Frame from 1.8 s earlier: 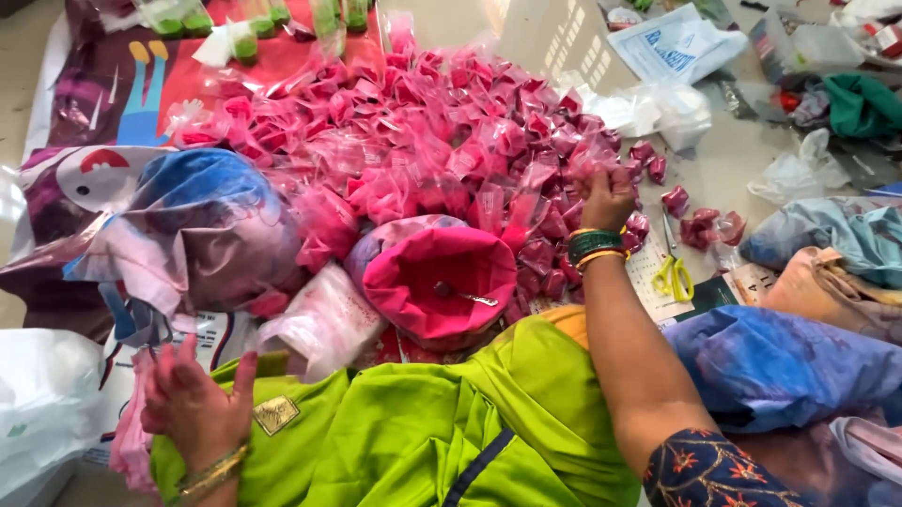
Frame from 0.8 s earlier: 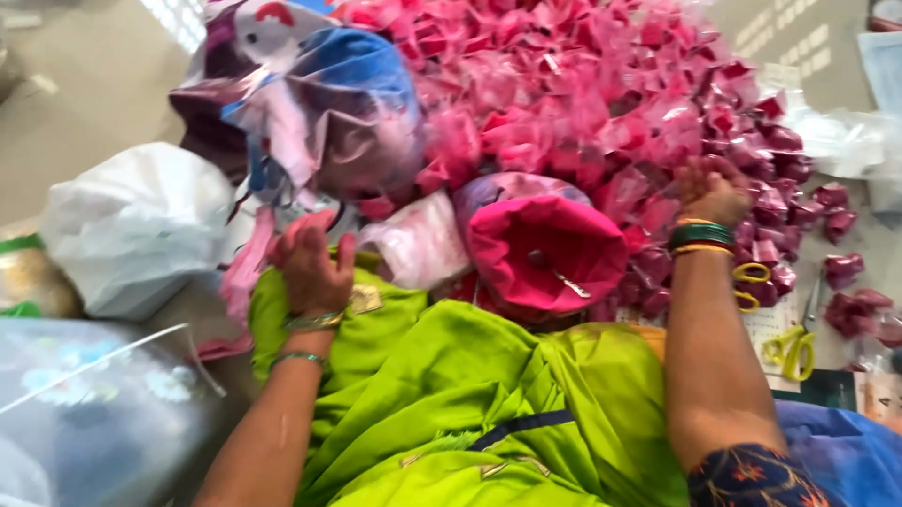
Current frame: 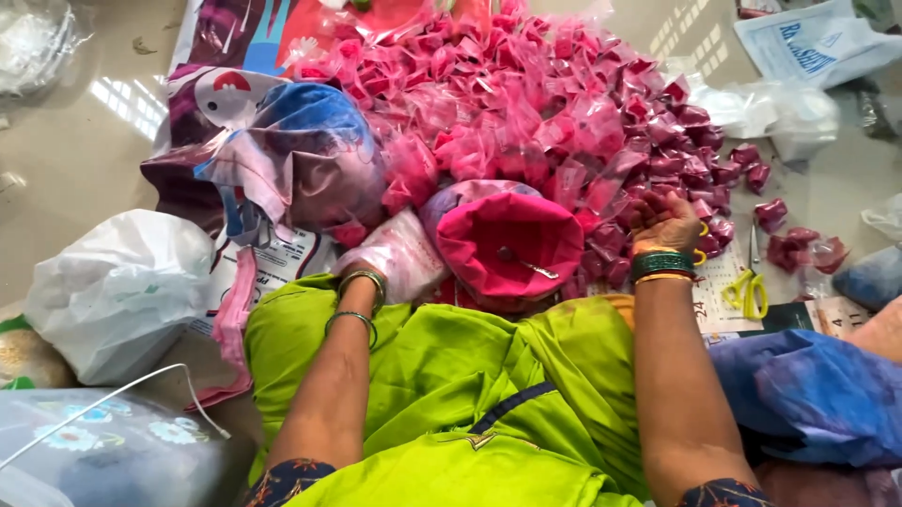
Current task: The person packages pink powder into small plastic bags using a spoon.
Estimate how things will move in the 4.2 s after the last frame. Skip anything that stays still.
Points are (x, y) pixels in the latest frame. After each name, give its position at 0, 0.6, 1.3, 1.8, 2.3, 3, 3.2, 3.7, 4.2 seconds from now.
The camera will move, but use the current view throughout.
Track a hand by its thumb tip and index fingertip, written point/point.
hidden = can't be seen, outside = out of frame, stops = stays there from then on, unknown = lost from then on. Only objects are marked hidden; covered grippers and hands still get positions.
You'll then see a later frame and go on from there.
small clear plastic bag: hidden hidden hidden hidden (450, 302) (456, 270) (429, 288) (439, 305) (442, 298)
left hand: (405, 263)/(407, 257) (367, 280)/(365, 276) (387, 272)/(381, 276) (383, 271)/(365, 280) (455, 306)/(459, 312) (426, 298)/(430, 297) (413, 290)/(410, 288) (432, 293)/(430, 300) (436, 276)/(430, 285)
right hand: (675, 193)/(667, 191) (663, 190)/(649, 184) (646, 199)/(633, 192) (614, 203)/(608, 199) (474, 294)/(460, 275) (483, 255)/(482, 248) (484, 262)/(489, 241) (447, 305)/(436, 298) (453, 319)/(451, 296)

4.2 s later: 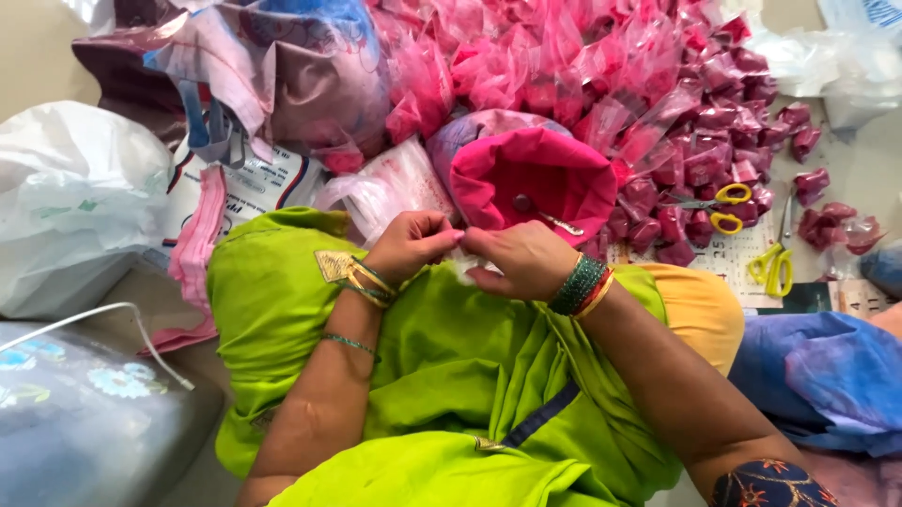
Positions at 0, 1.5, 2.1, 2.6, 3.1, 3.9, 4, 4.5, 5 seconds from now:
small clear plastic bag: (462, 256) (411, 96) (418, 115) (407, 181) (459, 187) (475, 191) stops
small metal spoon: (552, 218) (552, 218) (552, 218) (552, 218) (587, 211) (592, 176) (590, 179) (561, 190) (562, 162)
pink cloth bag of powder: (531, 183) (515, 170) (536, 178) (533, 185) stops
left hand: (456, 230)/(448, 240) (442, 120)/(418, 53) (447, 135)/(419, 76) (441, 201)/(409, 138) (473, 211)/(450, 148) (480, 226)/(470, 161) stops
right hand: (475, 282)/(474, 255) (496, 143)/(460, 103) (509, 136)/(489, 127) (597, 196)/(599, 185) (585, 217)/(595, 210) (586, 170)/(598, 178) (583, 175)/(594, 180) (590, 173)/(600, 181) (616, 142)/(627, 148)

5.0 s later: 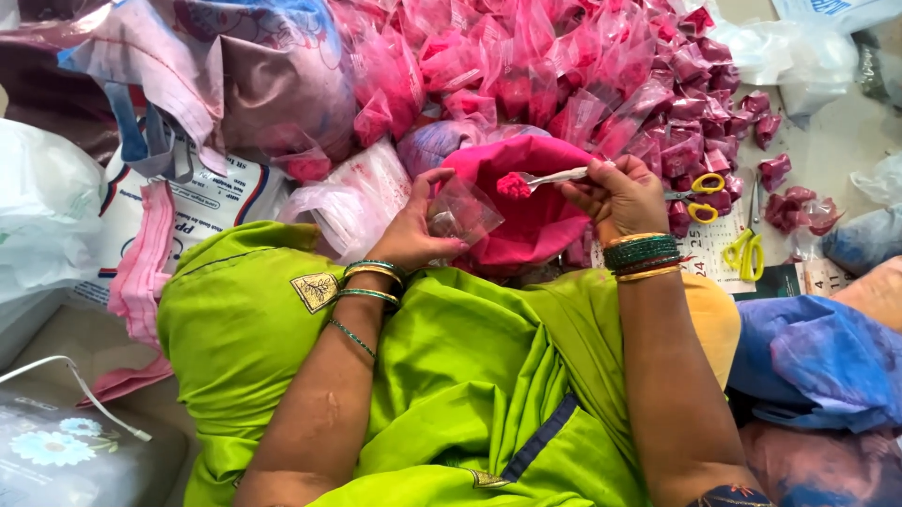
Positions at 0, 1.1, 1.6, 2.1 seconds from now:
small metal spoon: (547, 179) (499, 205) (549, 197) (539, 203)
right hand: (599, 160)/(610, 166) (530, 215)/(531, 215) (570, 181)/(581, 182) (560, 192)/(574, 192)

